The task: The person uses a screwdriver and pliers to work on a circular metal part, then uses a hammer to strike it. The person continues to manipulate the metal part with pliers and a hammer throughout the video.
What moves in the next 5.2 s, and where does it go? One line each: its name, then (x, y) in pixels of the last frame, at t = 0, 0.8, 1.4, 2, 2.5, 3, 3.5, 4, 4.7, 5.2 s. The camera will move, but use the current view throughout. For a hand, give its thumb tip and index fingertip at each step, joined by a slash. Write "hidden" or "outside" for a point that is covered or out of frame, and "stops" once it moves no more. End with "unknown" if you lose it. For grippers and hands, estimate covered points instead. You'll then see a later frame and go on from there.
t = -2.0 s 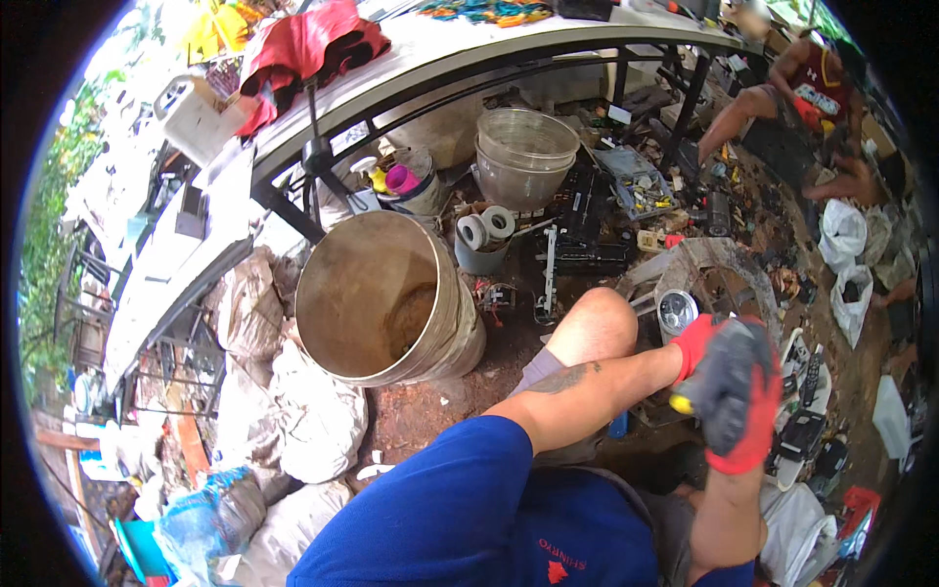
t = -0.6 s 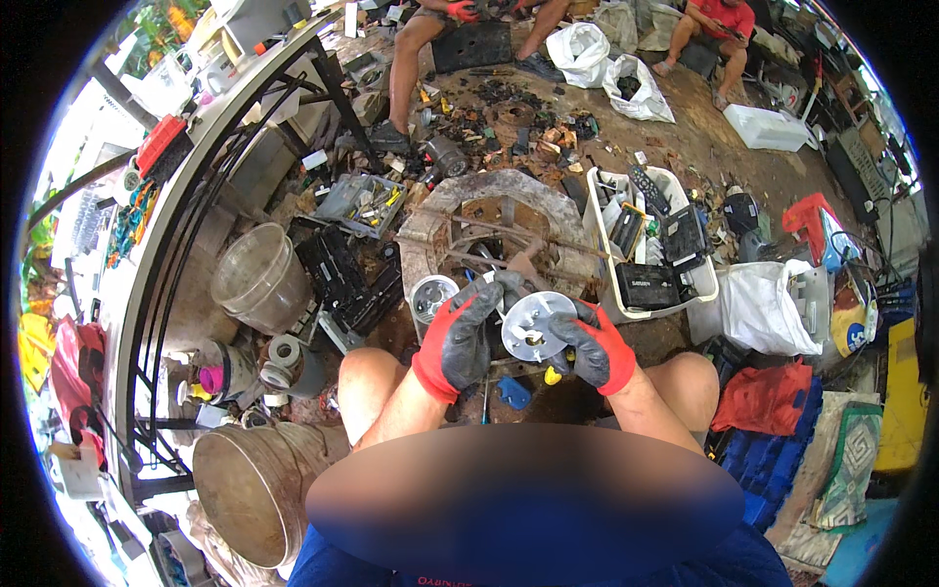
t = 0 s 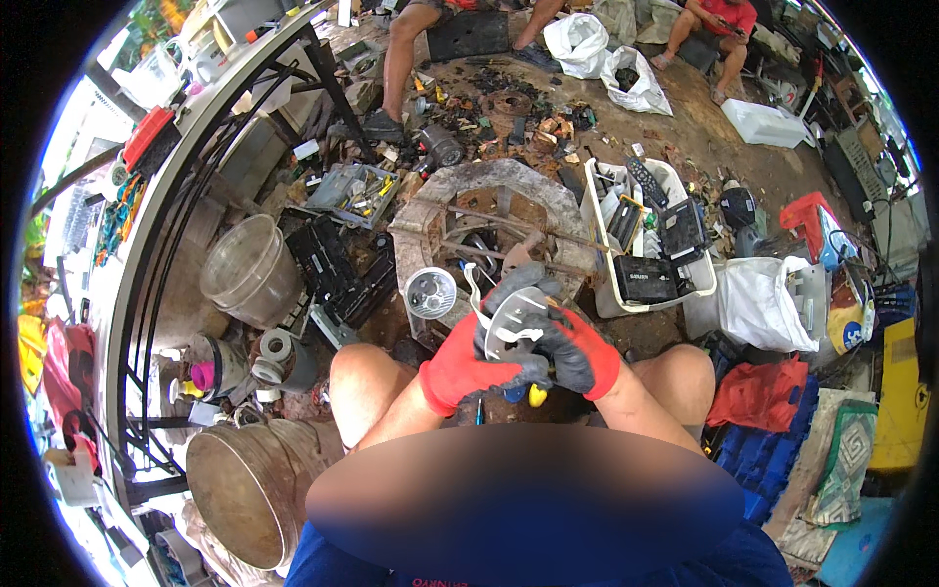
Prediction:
flat metal disc with white wires: (516, 323) (480, 302) (478, 299) (500, 369) (519, 442) (514, 505) (513, 525) (490, 380) (499, 369) (513, 351)
yellow-handled screwdriver: (537, 392) (552, 368) (574, 363) (566, 422) (556, 480) (557, 464) (558, 448) (559, 433) (533, 381) (532, 399)
left hand: (527, 371)/(527, 278) (499, 328)/(472, 264) (500, 330)/(469, 264) (528, 405)/(520, 336) (543, 482)/(557, 409) (512, 521)/(546, 488) (507, 535)/(539, 498) (494, 390)/(502, 345) (513, 379)/(511, 356) (515, 369)/(507, 324)
right hand: (535, 325)/(517, 306) (559, 305)/(554, 321) (561, 314)/(557, 314) (510, 382)/(502, 352) (551, 452)/(542, 441) (539, 547)/(524, 529) (545, 569)/(545, 548) (543, 376)/(535, 360) (567, 285)/(538, 300) (522, 352)/(504, 312)

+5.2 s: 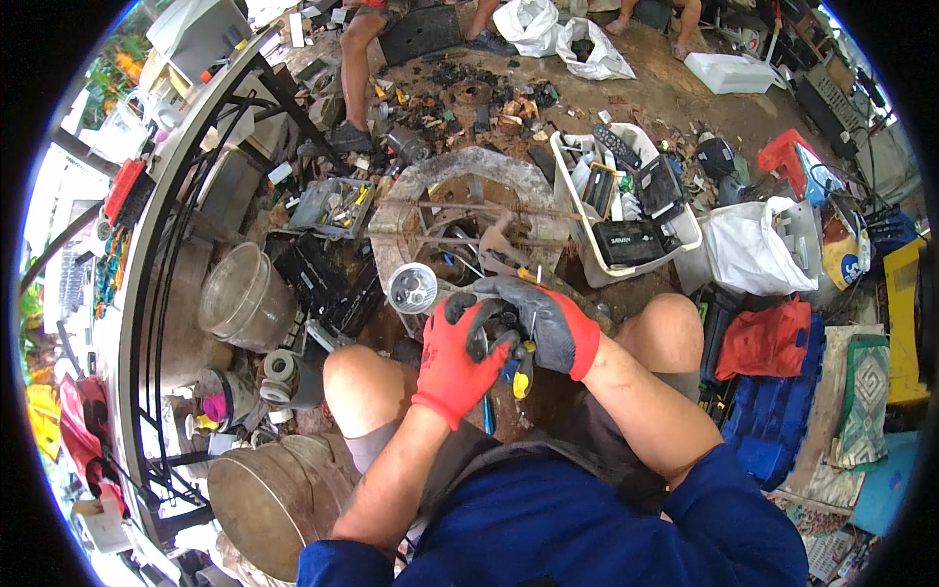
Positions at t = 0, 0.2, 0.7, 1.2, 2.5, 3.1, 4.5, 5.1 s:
flat metal disc with white wires: (496, 329) (488, 333) (262, 433) hidden hidden hidden hidden hidden
yellow-handled screwdriver: (522, 374) (517, 381) (539, 388) hidden hidden hidden hidden hidden
left hand: (501, 346)/(486, 303) (501, 346)/(487, 305) (285, 434)/(252, 400) (266, 492)/(240, 459) (409, 299)/(402, 268) (380, 273)/(378, 263) (418, 303)/(397, 292) (415, 303)/(385, 285)
right hand: (505, 329)/(482, 293) (500, 316)/(474, 290) (511, 315)/(488, 325) (508, 357)/(511, 340) (474, 343)/(475, 327) (475, 334)/(473, 320) (483, 356)/(471, 352) (492, 351)/(481, 345)

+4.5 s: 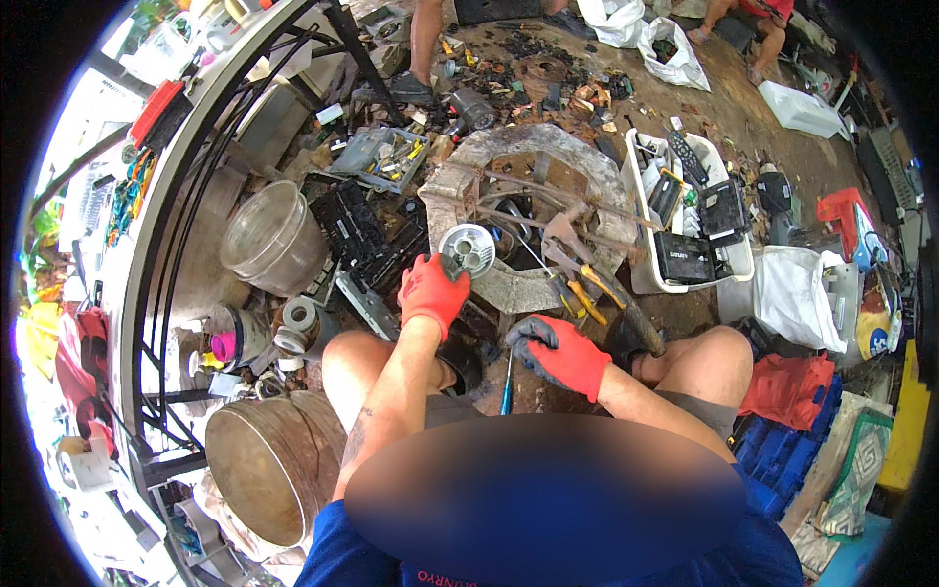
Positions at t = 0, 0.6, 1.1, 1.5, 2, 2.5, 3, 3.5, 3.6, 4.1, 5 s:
flat metal disc with white wires: hidden hidden hidden hidden hidden hidden (481, 338) (490, 339) (486, 341) (487, 329) (489, 308)
round white ribbed metal housing: (467, 249) (472, 253) (465, 250) (471, 253) (470, 255) (482, 273) (525, 282) (514, 297) (511, 299) (510, 305) (637, 245)
yellow-handled screwdriver: hidden hidden (558, 252) (549, 269) (537, 293) (587, 323) (580, 368) hidden hidden hidden (599, 351)
left hand: (465, 278)/(443, 262) (463, 278)/(433, 253) (474, 276)/(448, 254) (483, 279)/(448, 255) (473, 277)/(470, 255) (451, 283)/(469, 263) (483, 296)/(506, 261) (504, 307)/(518, 271) (495, 302)/(516, 271) (479, 298)/(512, 275) (492, 266)/(508, 252)
right hand: (527, 349)/(515, 342) (536, 345)/(527, 336) (471, 267)/(466, 245) (478, 265)/(471, 247) (477, 257)/(473, 252) (581, 253)/(558, 248) (565, 309)/(551, 292) (555, 337)/(554, 314) (554, 343)/(548, 324) (551, 350)/(555, 343) (669, 276)/(658, 288)

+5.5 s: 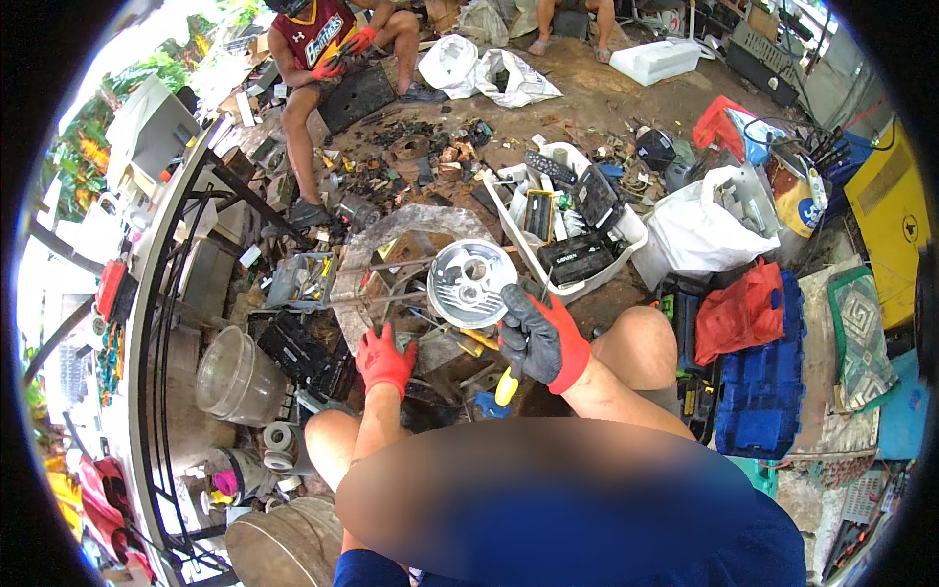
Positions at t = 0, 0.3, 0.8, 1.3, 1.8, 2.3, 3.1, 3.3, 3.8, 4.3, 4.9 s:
flat metal disc with white wires: (395, 369) (392, 364) (387, 358) (387, 358) (387, 358) (387, 358) (387, 358) (387, 358) (391, 343) (383, 363) (427, 397)
round white ribbed metal housing: (472, 283) (479, 286) (434, 369) (353, 374) (323, 367) (313, 370) (356, 338) stops
yellow-handled screwdriver: (508, 382) (511, 388) (484, 362) (462, 340) (462, 340) (462, 340) (462, 340) (462, 340) hidden hidden hidden
orange-handled pliers: (472, 336) (472, 336) (472, 336) (472, 336) (472, 336) (472, 336) (472, 336) (472, 336) hidden hidden (453, 344)
left hand: (412, 346)/(386, 323) (415, 348)/(383, 322) (417, 357)/(424, 335) (337, 371)/(339, 348) (311, 373)/(313, 353) (293, 378)/(297, 359) (350, 339)/(336, 336) (376, 339)/(343, 327) (410, 357)/(397, 346) (390, 367)/(386, 358) (413, 390)/(418, 379)
right hand: (512, 292)/(511, 306) (516, 297)/(515, 311) (450, 395)/(446, 363) (457, 220)/(465, 208) (463, 227)/(457, 206) (454, 237)/(435, 218) (488, 275)/(473, 245) (501, 282)/(496, 257) (491, 345)/(471, 323) (494, 341)/(475, 314) (456, 388)/(444, 358)

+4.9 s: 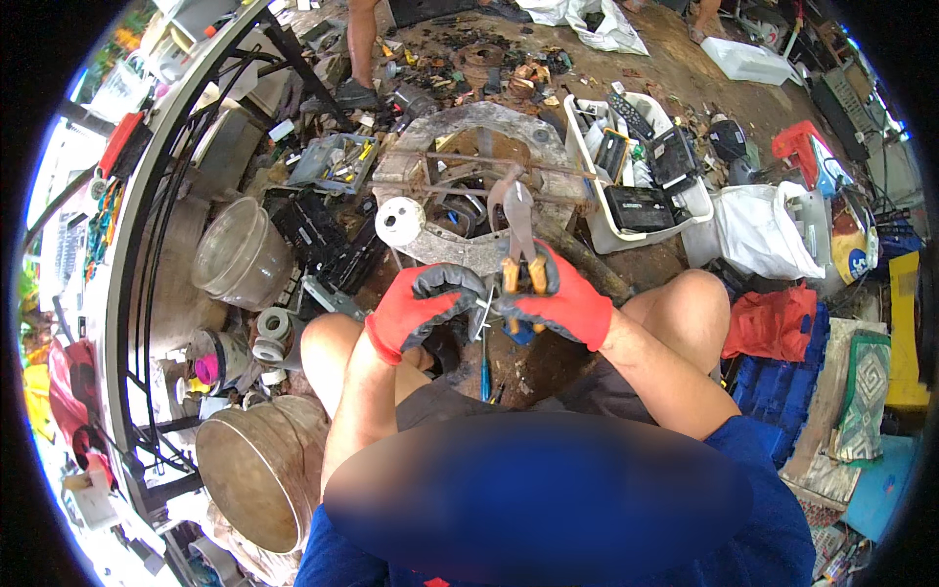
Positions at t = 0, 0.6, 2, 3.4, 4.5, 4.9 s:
flat metal disc with white wires: (483, 305) (479, 285) (454, 299) (443, 290) (499, 408) (461, 466)
orange-handled pliers: (521, 252) (532, 257) (509, 303) (504, 303) (552, 381) (603, 433)
left hand: (462, 294)/(470, 283) (487, 307)/(489, 269) (464, 299)/(467, 288) (446, 290)/(454, 277) (498, 432)/(517, 394) (473, 485)/(483, 462)
right hand: (515, 303)/(506, 265) (510, 289)/(514, 255) (527, 326)/(510, 287) (509, 336)/(513, 302) (571, 397)/(563, 352) (640, 443)/(621, 389)

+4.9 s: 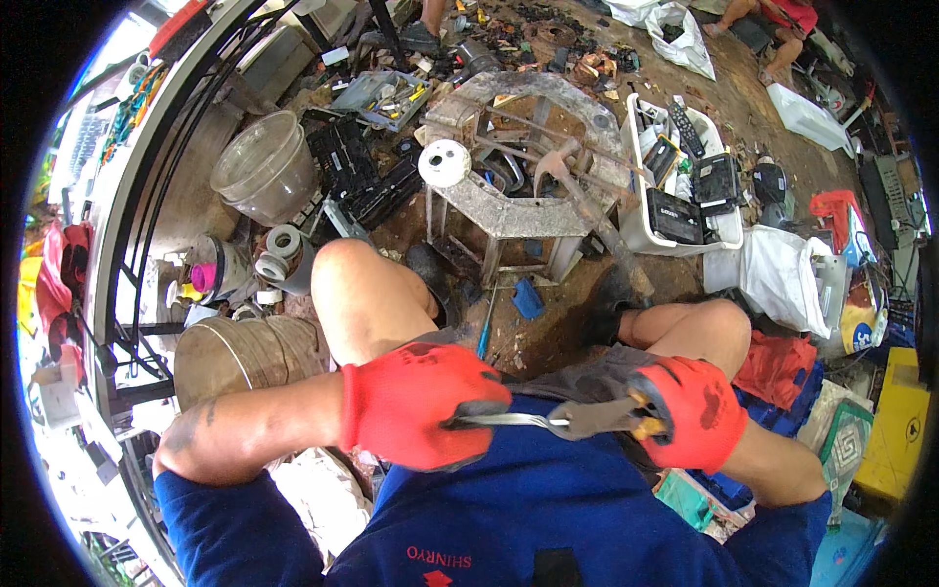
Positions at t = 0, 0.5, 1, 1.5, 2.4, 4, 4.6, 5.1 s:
flat metal disc with white wires: (467, 420) (457, 499) (438, 404) (424, 313) (466, 299) (448, 262) (487, 269) (438, 250)
orange-handled pliers: (609, 417) (623, 461) (721, 313) (575, 218) (576, 214) (557, 208) stops
left hand: (474, 443)/(490, 420) (468, 510)/(454, 483) (337, 365)/(343, 354) (465, 258)/(462, 279) (449, 242)/(488, 229) (397, 227)/(467, 206) (481, 267)/(494, 218) (382, 222)/(450, 200)
right hand: (640, 436)/(636, 377) (652, 457)/(647, 399) (701, 344)/(711, 308) (572, 257)/(575, 237) (545, 250)/(555, 213) (529, 290)/(538, 243) (520, 286)/(518, 263) (549, 254)/(552, 212)

